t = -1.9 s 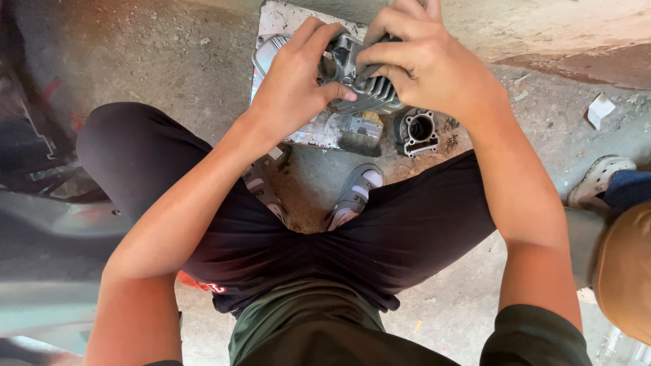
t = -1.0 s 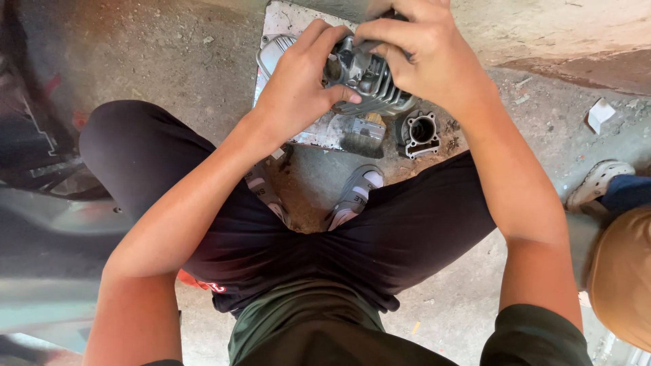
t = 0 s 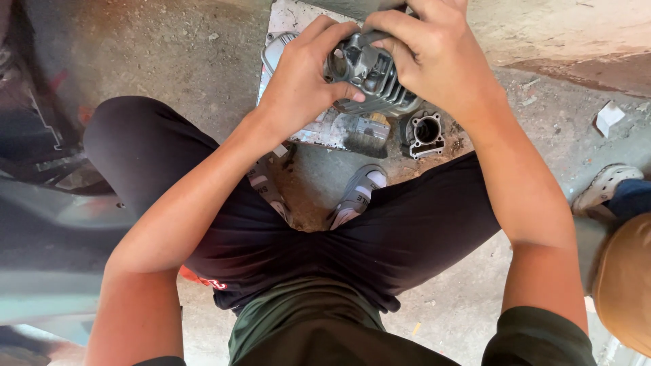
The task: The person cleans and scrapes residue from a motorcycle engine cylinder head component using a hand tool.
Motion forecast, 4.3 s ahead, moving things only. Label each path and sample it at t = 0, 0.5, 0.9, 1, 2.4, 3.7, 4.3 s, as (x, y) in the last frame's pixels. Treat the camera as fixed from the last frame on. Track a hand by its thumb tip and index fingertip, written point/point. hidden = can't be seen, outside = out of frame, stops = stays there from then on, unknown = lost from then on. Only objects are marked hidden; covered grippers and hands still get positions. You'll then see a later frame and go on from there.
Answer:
folded dark gray sandpaper: (378, 38) (380, 42) (386, 37) (386, 36) (370, 40) (402, 65) (405, 64)
right hand: (385, 48)/(379, 30) (385, 48)/(377, 32) (386, 47)/(381, 31) (384, 45)/(380, 31) (377, 48)/(375, 32) (392, 70)/(385, 54) (398, 71)/(391, 54)

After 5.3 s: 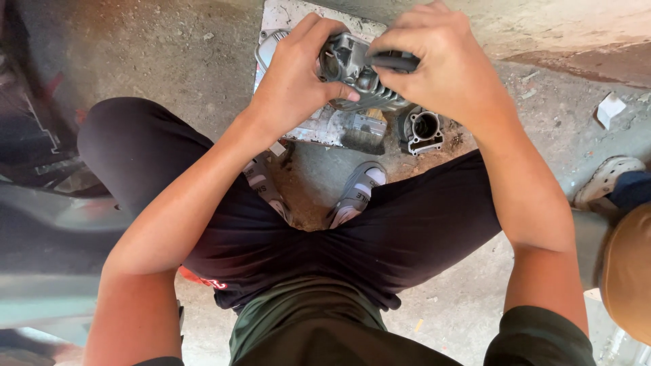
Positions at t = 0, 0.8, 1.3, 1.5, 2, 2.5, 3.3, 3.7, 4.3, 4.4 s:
folded dark gray sandpaper: (395, 62) (408, 36) (430, 76) (426, 72) (434, 55) (434, 48) (435, 32) (419, 38) (377, 54) (373, 61)
left hand: (356, 100)/(345, 32) (351, 107)/(339, 51) (352, 107)/(337, 54) (350, 103)/(337, 52) (342, 94)/(320, 45) (341, 95)/(331, 46) (345, 102)/(350, 42) (346, 104)/(353, 42) (347, 101)/(356, 47) (348, 102)/(355, 48)
right hand: (382, 65)/(377, 48) (404, 51)/(403, 30) (417, 112)/(406, 69) (411, 115)/(406, 73) (416, 94)/(411, 56) (413, 88)/(409, 58) (417, 53)/(411, 21) (408, 50)/(411, 21) (391, 57)/(376, 47) (388, 60)/(369, 52)

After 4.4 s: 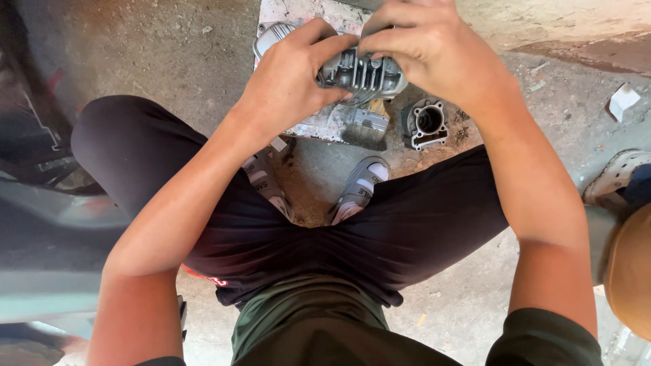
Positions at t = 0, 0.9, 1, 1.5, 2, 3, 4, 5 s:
finned silver cylinder head: (362, 73) (362, 71) (361, 73) (367, 70) (365, 65) stops
folded dark gray sandpaper: (372, 55) (377, 42) (378, 40) (398, 41) (400, 40) (408, 27) (396, 48) (397, 48)
left hand: (347, 98)/(354, 41) (346, 98)/(354, 40) (346, 97)/(356, 41) (345, 95)/(353, 29) (352, 89)/(327, 10) (362, 76)/(340, 3) (363, 77)/(342, 1) (367, 83)/(346, 1)
right hand: (388, 54)/(368, 46) (393, 47)/(365, 38) (383, 56)/(360, 51) (388, 56)/(377, 39) (389, 60)/(372, 30) (401, 45)/(394, 26) (407, 48)/(396, 38) (412, 49)/(398, 39)

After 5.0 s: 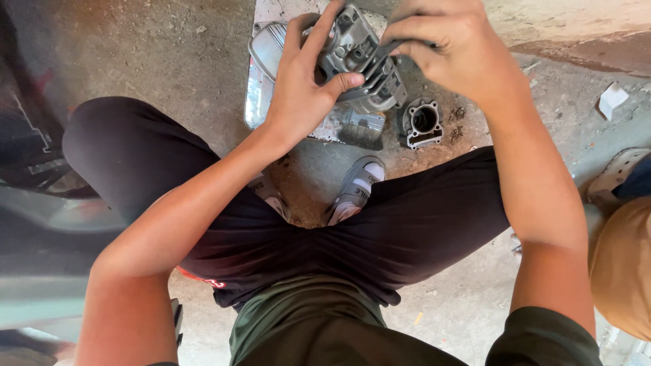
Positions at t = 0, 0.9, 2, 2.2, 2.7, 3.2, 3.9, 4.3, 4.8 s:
folded dark gray sandpaper: (391, 47) (383, 58) (379, 16) (387, 16) (394, 24) (386, 25) (383, 21) (407, 21) (412, 18)
left hand: (361, 82)/outside (361, 82)/outside (362, 86)/(341, 0) (365, 91)/(348, 2) (365, 93)/(356, 6) stops
right hand: (406, 48)/(392, 38) (403, 54)/(380, 48) (381, 23)/(374, 5) (385, 22)/(376, 2) (398, 30)/(391, 18) (404, 25)/(391, 15) (399, 27)/(386, 15) (393, 34)/(401, 13) (406, 20)/(398, 1)

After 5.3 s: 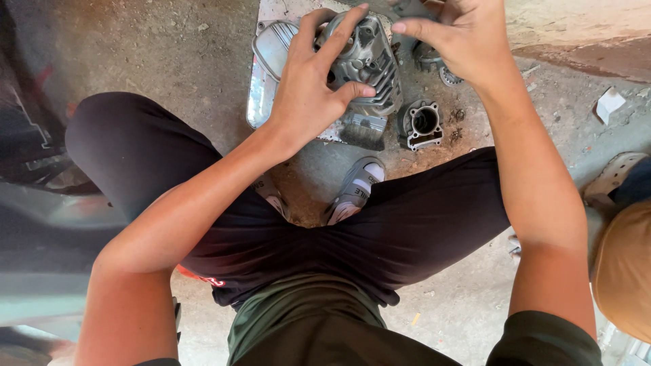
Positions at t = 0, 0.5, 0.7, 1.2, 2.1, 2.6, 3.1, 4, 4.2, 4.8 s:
folded dark gray sandpaper: (411, 12) (404, 31) (409, 31) (403, 27) (389, 28) (393, 24) (384, 31) (401, 21) (406, 20) (411, 30)
right hand: (400, 29)/outside (396, 32)/(392, 24) (392, 37)/(394, 25) (394, 31)/(394, 16) (398, 30)/(394, 18) (403, 27)/(396, 16) (391, 34)/(388, 22) (395, 28)/(397, 14) (394, 26)/(398, 11) (395, 41)/(398, 11)

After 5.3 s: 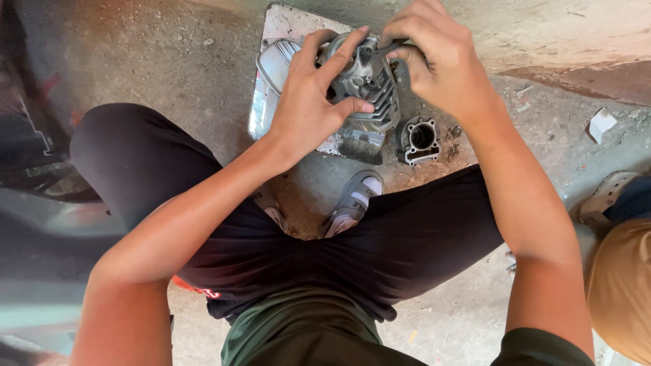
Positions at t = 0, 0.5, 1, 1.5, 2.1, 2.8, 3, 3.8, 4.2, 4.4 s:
folded dark gray sandpaper: (391, 48) (389, 50) (399, 45) (403, 45) (404, 40) (396, 39) (399, 43) (396, 30) (394, 34) (398, 24)
right hand: (402, 52)/(396, 42) (401, 54)/(396, 44) (412, 47)/(403, 39) (409, 51)/(403, 40) (406, 46)/(401, 30) (390, 53)/(395, 23) (392, 56)/(395, 34) (395, 41)/(397, 19) (393, 45)/(393, 24) (398, 36)/(395, 10)

